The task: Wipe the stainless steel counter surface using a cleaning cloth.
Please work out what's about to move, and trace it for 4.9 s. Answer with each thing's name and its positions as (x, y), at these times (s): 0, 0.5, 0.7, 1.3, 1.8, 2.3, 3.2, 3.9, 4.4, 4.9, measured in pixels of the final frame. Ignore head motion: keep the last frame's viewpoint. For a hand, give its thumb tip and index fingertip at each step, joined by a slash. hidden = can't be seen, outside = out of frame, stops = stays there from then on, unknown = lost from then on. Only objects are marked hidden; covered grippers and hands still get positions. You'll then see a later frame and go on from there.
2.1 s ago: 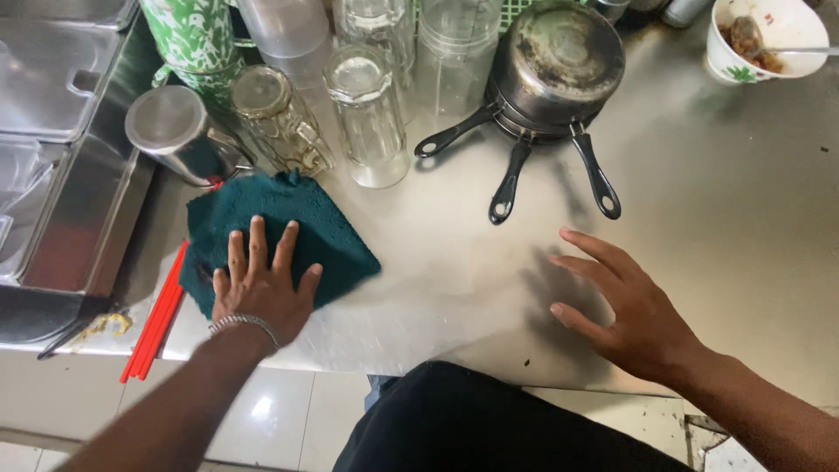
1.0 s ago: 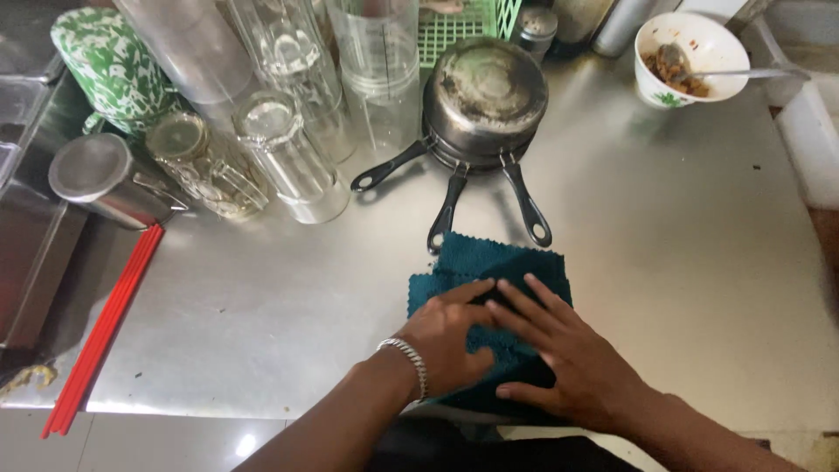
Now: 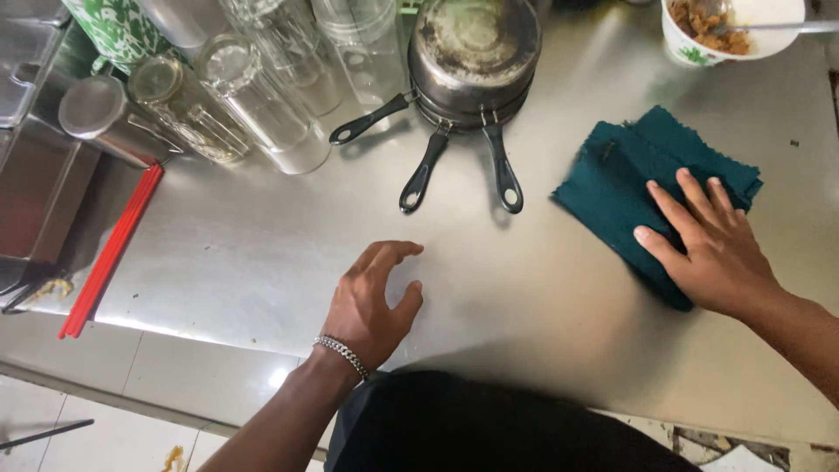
dark teal cleaning cloth: (658, 199) (677, 152) (663, 156) (713, 194) (678, 145) (698, 196) (583, 245) (504, 294) (433, 290) (418, 290)
left hand: (416, 285)/(417, 253) (449, 261)/(453, 232) (470, 245)/(474, 216) (490, 202)/(497, 176) (496, 191)/(501, 166) (486, 175)/(492, 144) (418, 221)/(424, 192) (229, 296)/(228, 273) (199, 329)/(190, 280) (206, 326)/(199, 268)
right hand: (642, 239)/(662, 187) (649, 183)/(663, 130) (625, 194)/(647, 139) (686, 246)/(694, 188) (637, 181)/(656, 123) (668, 253)/(673, 190) (549, 303)/(556, 241) (461, 322)/(487, 255) (391, 315)/(420, 251) (380, 316)/(405, 254)

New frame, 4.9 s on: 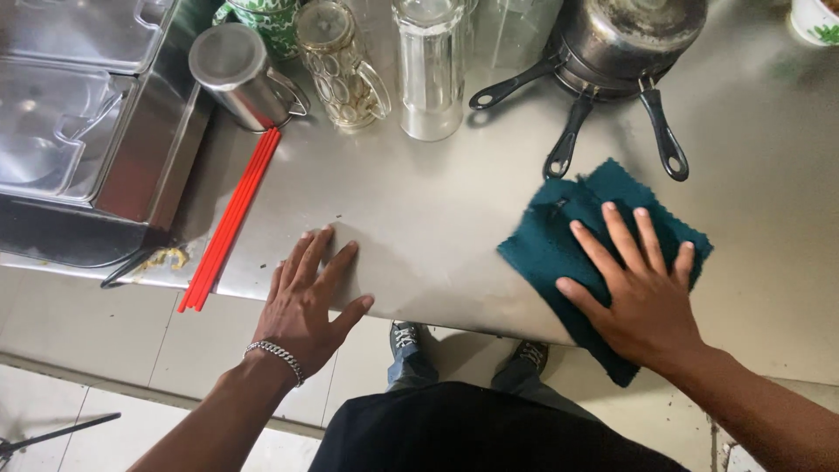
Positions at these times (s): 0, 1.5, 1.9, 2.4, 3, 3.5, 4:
dark teal cleaning cloth: (606, 264) (636, 256) (573, 277) (585, 268) (532, 270) (381, 231) (414, 233)
left hand: (371, 302)/(354, 241) (381, 290)/(363, 224) (380, 290)/(363, 223) (389, 287)/(377, 217) (528, 322)/(554, 282) (420, 277)/(397, 230) (469, 286)/(462, 214)
right hand: (564, 291)/(578, 229) (586, 273)/(616, 216) (539, 320)/(536, 254) (540, 298)/(554, 235) (619, 280)/(631, 229) (615, 283)/(628, 227) (614, 278)/(624, 222)

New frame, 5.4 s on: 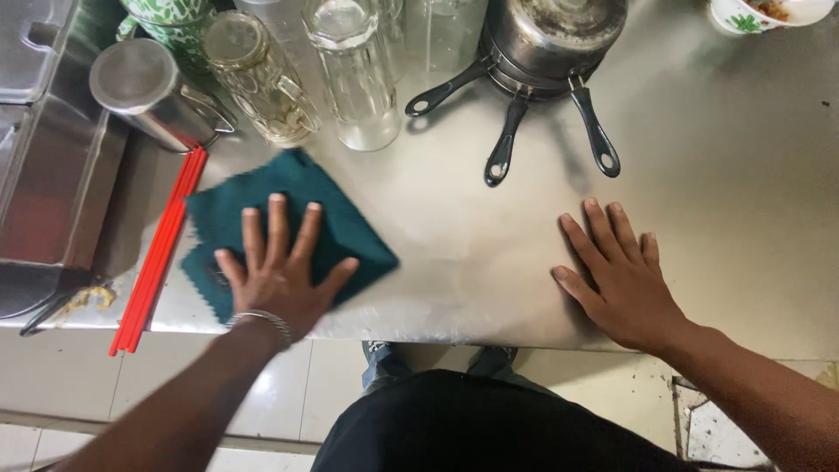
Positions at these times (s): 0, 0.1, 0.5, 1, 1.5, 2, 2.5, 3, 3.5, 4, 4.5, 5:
dark teal cleaning cloth: (281, 237) (318, 245) (335, 248) (307, 248) (297, 252) (341, 250) (293, 249) (284, 246) (385, 260) (272, 240) (375, 256) (344, 247)
left hand: (353, 267)/(313, 201) (386, 279)/(354, 209) (391, 294)/(373, 218) (374, 285)/(341, 216) (357, 295)/(331, 221) (398, 297)/(376, 220) (358, 290)/(331, 214) (347, 286)/(316, 211) (444, 311)/(425, 234) (343, 273)/(307, 205) (428, 303)/(410, 222) (413, 281)/(377, 211)
right hand: (559, 275)/(563, 217) (559, 277)/(562, 218) (557, 282)/(560, 222) (557, 278)/(569, 225) (561, 281)/(578, 221) (556, 285)/(576, 222) (556, 290)/(572, 230) stops

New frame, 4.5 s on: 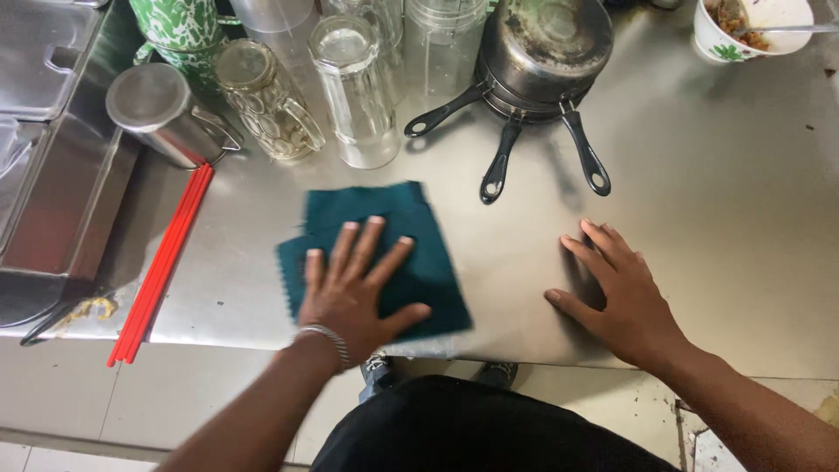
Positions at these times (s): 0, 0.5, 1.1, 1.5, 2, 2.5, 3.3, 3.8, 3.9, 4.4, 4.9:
dark teal cleaning cloth: (374, 266) (343, 257) (270, 256) (391, 263) (239, 251) (384, 269) (364, 264) (306, 263) (342, 266) (268, 270) (286, 270)
left hand: (425, 313)/(408, 234) (411, 291)/(377, 223) (337, 283)/(293, 221) (447, 306)/(427, 237) (307, 279)/(263, 219) (436, 317)/(421, 243) (416, 315)/(400, 235) (367, 300)/(331, 227) (396, 305)/(369, 229) (331, 313)/(304, 239) (344, 316)/(321, 239)

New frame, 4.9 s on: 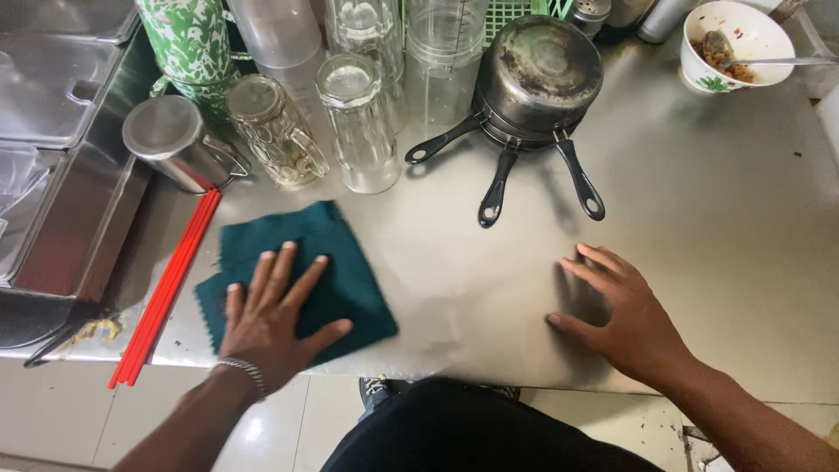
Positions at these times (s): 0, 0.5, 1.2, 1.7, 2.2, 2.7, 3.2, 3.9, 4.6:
dark teal cleaning cloth: (295, 287) (347, 289) (355, 283) (276, 276) (392, 291) (282, 271) (385, 287) (387, 279) (298, 261)
left hand: (350, 332)/(329, 257) (396, 332)/(376, 257) (409, 323)/(384, 248) (334, 315)/(309, 243) (442, 341)/(430, 266) (346, 305)/(313, 239) (433, 332)/(418, 260) (434, 319)/(413, 247) (354, 299)/(328, 232)
right hand: (549, 322)/(561, 261) (555, 309)/(565, 253) (559, 308)/(570, 252) (555, 305)/(576, 247) (550, 303)/(568, 245) (557, 296)/(576, 241) (554, 292)/(574, 240) (554, 290)/(571, 237) (553, 287)/(568, 234)

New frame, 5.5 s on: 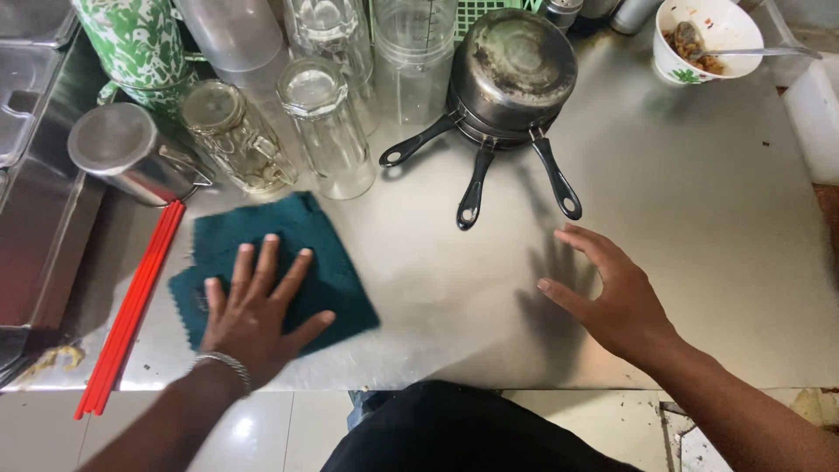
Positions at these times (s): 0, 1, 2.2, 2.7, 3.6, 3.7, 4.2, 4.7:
dark teal cleaning cloth: (271, 277) (283, 281) (330, 283) (311, 269) (292, 264) (322, 273) (298, 271) (276, 269)
left hand: (328, 318)/(306, 246) (341, 321)/(315, 246) (375, 340)/(374, 264) (364, 308)/(343, 240) (354, 297)/(315, 231) (379, 310)/(347, 235) (347, 319)/(329, 240) (339, 316)/(309, 241)
right hand: (545, 289)/(562, 236) (541, 287)/(557, 236) (530, 277)/(546, 225) (533, 280)/(548, 229) (533, 291)/(546, 243) (530, 291)/(542, 241) (531, 287)/(543, 240) (533, 279)/(546, 231)

